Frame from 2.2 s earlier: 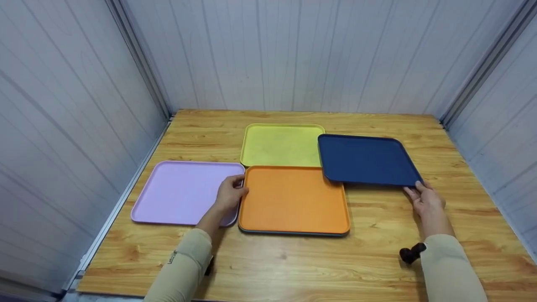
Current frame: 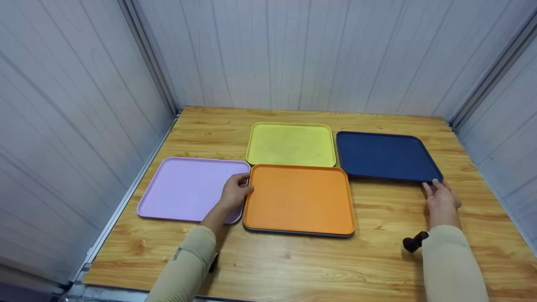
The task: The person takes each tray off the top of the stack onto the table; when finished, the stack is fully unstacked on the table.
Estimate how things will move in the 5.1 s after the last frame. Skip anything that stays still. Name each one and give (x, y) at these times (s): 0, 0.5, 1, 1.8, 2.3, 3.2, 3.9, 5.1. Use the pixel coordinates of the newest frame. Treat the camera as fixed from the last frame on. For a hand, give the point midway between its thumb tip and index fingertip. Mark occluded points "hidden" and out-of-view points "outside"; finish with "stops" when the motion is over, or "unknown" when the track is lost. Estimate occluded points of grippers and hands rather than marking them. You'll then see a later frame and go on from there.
orange tray: (299, 198) (299, 198) (299, 198) (299, 198) (299, 198) (299, 198) (303, 197) (318, 198)
right hand: (434, 177) (429, 178) (414, 174) (372, 178) (357, 180) (343, 187) (347, 186) (361, 188)

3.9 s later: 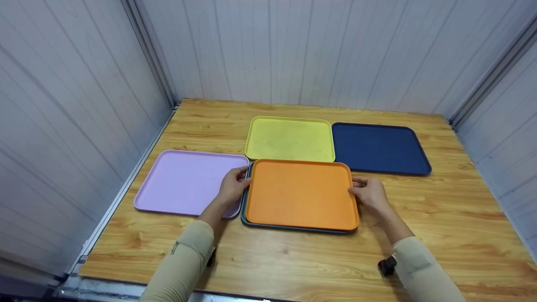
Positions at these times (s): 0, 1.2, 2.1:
orange tray: (302, 193) (317, 194) hidden
right hand: (346, 182) (360, 185) unknown

